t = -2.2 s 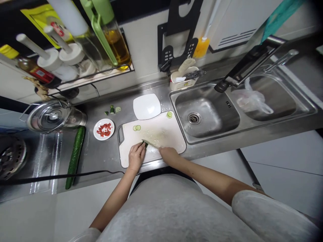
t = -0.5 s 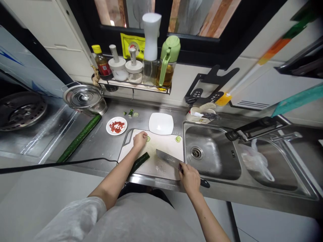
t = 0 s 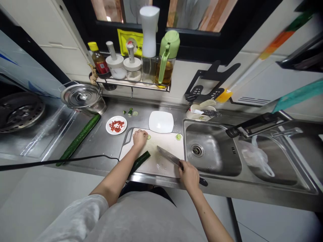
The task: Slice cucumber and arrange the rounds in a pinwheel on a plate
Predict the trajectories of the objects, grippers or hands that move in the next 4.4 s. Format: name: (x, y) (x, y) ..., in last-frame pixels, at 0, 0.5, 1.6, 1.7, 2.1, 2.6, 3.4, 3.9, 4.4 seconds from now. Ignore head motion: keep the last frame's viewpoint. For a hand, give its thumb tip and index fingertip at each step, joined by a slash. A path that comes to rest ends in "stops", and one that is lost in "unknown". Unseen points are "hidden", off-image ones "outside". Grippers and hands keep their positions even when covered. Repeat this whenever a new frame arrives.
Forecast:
kitchen knife with black handle: (175, 159) (170, 154) (159, 162) (159, 163) (158, 163) (156, 162) stops
left hand: (146, 135)/(147, 135) (144, 152)/(145, 150) (145, 157)/(148, 153) stops
right hand: (181, 167)/(180, 162) (173, 161)/(172, 163) (164, 172)/(163, 173) (164, 173)/(164, 174) (164, 175)/(162, 173) (165, 174)/(161, 172) (164, 172)/(160, 170) stops

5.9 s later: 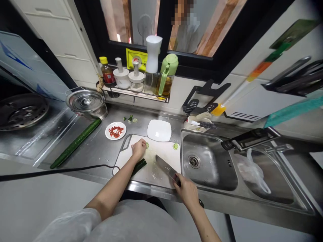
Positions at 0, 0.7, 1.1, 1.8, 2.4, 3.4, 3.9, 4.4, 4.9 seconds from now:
kitchen knife with black handle: (171, 171) (168, 168) (157, 171) (154, 170) (152, 171) (151, 167) stops
left hand: (145, 146)/(145, 144) (143, 152)/(143, 151) (142, 164)/(144, 161) stops
right hand: (176, 180)/(176, 175) (171, 175)/(171, 176) (162, 178)/(162, 180) (158, 181)/(158, 182) (160, 183)/(156, 182) (158, 179)/(154, 178) stops

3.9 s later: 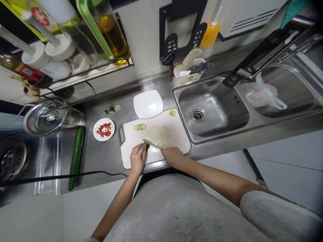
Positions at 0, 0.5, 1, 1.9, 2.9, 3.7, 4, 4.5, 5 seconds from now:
kitchen knife with black handle: (156, 147) (157, 146) (158, 147) (169, 146) (180, 143) (165, 146) (161, 151) stops
thin cucumber round: hidden hidden hidden (154, 141) (146, 127) stops
left hand: (145, 149)/(147, 144) (145, 149)/(147, 144) (145, 149)/(147, 144) (152, 141)/(152, 138) (143, 127)/(143, 127) (145, 150)/(147, 144) stops
right hand: (168, 154)/(164, 154) (167, 154)/(164, 153) (167, 153)/(165, 152) (179, 153)/(174, 143) (190, 152)/(187, 144) (172, 153)/(172, 151) (169, 158)/(170, 158) (170, 161)/(169, 158) (171, 161)/(167, 159)

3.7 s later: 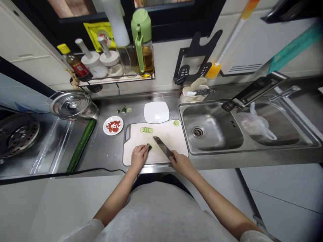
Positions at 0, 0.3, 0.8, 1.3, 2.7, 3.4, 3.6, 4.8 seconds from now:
kitchen knife with black handle: (166, 150) (161, 153) (161, 153) (159, 152) (159, 150) (161, 149) (166, 148) (178, 150)
thin cucumber round: hidden hidden hidden hidden hidden hidden (155, 141) (152, 131)
left hand: (147, 150)/(149, 145) (147, 150)/(149, 145) (147, 150)/(149, 146) (147, 149)/(149, 146) (146, 149)/(149, 146) (147, 150)/(149, 145) (145, 144)/(146, 140) (150, 130)/(151, 129)
right hand: (171, 157)/(171, 156) (168, 160)/(169, 162) (168, 163)/(168, 162) (169, 164)/(166, 162) (167, 161)/(164, 158) (167, 156)/(168, 156) (173, 156)/(173, 152) (185, 158)/(185, 152)

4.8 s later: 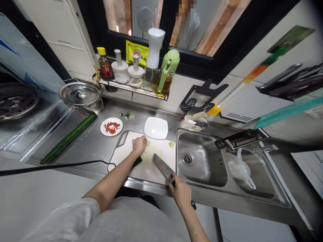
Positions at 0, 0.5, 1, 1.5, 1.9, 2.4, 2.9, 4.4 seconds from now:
kitchen knife with black handle: (166, 170) (166, 168) (157, 163) (148, 165) (147, 162) (146, 162) (146, 161) (143, 159)
left hand: (145, 142)/(147, 141) (146, 141)/(146, 140) (139, 162)/(140, 156) (136, 159)/(138, 155) (134, 157)/(137, 154) stops
right hand: (172, 181)/(172, 175) (172, 180)/(171, 174) (161, 172)/(161, 171) (154, 175)/(153, 174) (152, 173)/(151, 172) (151, 172)/(150, 172) (152, 174)/(149, 172) (151, 170)/(147, 168)

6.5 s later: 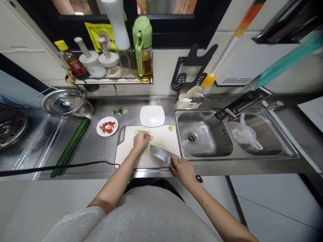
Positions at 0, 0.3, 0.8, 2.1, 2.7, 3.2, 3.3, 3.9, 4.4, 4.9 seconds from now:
kitchen knife with black handle: (166, 157) (170, 157) (168, 152) (148, 154) (147, 152) (147, 151) (146, 151) (147, 150) (147, 151) (161, 151)
short cut cucumber piece: (137, 155) (137, 155) (137, 155) (136, 151) (137, 150) (138, 148) (138, 148) (138, 148) (137, 151) (131, 155)
left hand: (149, 137)/(150, 137) (148, 133)/(149, 132) (142, 132)/(143, 131) (137, 149)/(139, 149) (137, 150)/(139, 149) (137, 149)/(139, 148) (137, 149)/(139, 148) (137, 149)/(139, 148) (137, 150)/(139, 148) (132, 159)/(132, 151)
right hand: (173, 166)/(172, 157) (177, 168)/(176, 160) (176, 162)/(174, 158) (158, 164)/(154, 163) (156, 161)/(152, 160) (156, 160)/(152, 159) (156, 160)/(153, 159) (155, 158)/(152, 159) (156, 159)/(155, 158) (167, 161)/(167, 158)

